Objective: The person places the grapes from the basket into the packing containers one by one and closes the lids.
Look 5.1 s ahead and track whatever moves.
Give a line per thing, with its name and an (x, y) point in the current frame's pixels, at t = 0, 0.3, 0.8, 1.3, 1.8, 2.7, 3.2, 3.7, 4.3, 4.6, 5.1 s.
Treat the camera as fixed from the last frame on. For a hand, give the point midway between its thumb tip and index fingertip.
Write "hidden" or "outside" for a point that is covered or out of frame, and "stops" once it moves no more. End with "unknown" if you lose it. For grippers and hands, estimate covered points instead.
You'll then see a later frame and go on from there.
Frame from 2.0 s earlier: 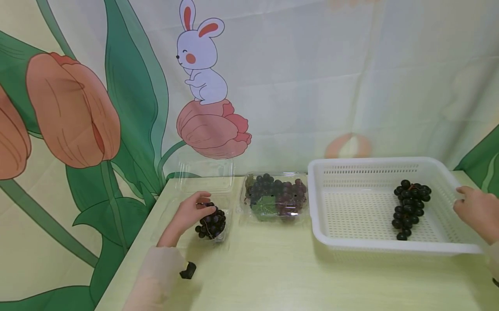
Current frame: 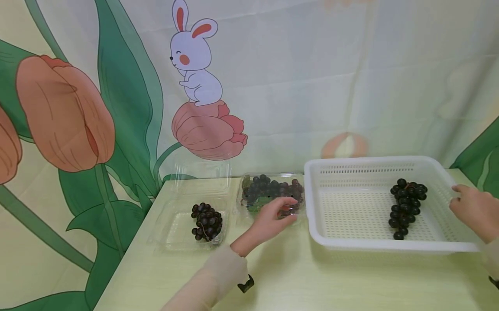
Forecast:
left hand: (287, 203) (295, 202) (313, 203) (318, 206) (312, 215) (308, 217) (306, 217) (323, 213) (357, 200) (364, 195) (370, 192)

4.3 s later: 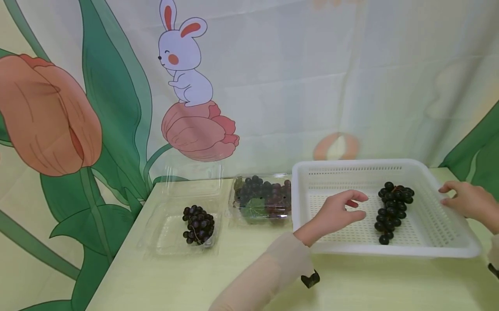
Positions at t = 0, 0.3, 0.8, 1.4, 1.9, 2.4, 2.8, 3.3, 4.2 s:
left hand: (349, 201) (356, 195) (361, 192) (367, 194) (366, 193) (365, 174) (357, 163) (347, 169) (358, 189)

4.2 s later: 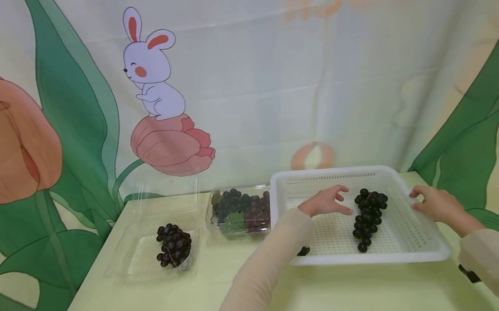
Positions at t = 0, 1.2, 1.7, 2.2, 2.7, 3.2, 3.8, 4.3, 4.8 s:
long bunch of black grapes: (370, 217) (370, 217) (370, 217) (369, 218) (367, 216) (360, 218) stops
left hand: (335, 196) (344, 210) (345, 216) (346, 219) (340, 217) (332, 217) (331, 216) (344, 212) (341, 212)

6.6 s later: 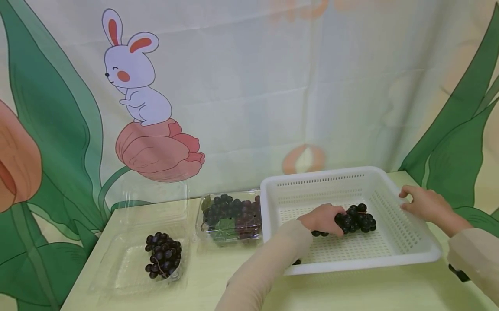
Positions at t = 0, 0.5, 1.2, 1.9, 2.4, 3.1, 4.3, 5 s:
long bunch of black grapes: (347, 221) (344, 220) (346, 209) (347, 198) (337, 191) (328, 193) (275, 195) (223, 202)
left hand: (330, 217) (328, 216) (328, 208) (329, 199) (320, 194) (309, 196) (259, 200) (215, 205)

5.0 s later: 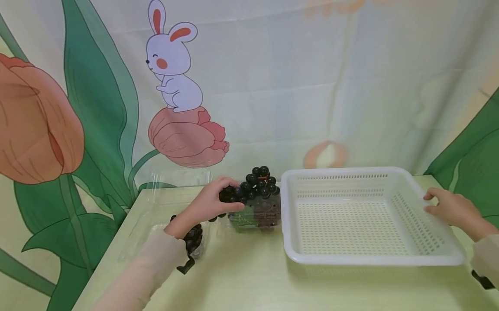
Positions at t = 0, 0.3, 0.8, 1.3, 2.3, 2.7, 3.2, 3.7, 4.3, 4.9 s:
long bunch of black grapes: (246, 190) (226, 195) (197, 198) (177, 206) (154, 222) (153, 226) (153, 228) (154, 229) stops
left hand: (239, 192) (221, 195) (197, 198) (179, 203) (159, 216) (157, 220) (157, 222) (156, 221) (157, 222) (153, 219)

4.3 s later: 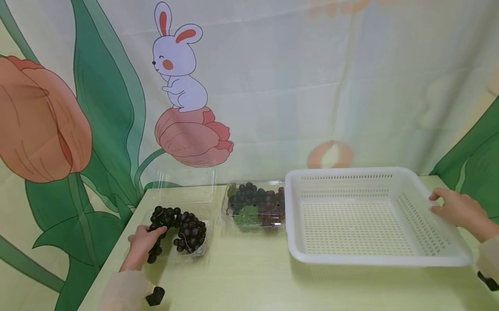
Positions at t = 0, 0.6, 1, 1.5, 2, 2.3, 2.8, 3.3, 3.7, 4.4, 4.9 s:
left hand: (162, 221) (159, 218) (162, 218) (171, 226) (168, 241) (166, 239) (166, 231) (170, 225) (174, 224) (172, 223) (145, 223)

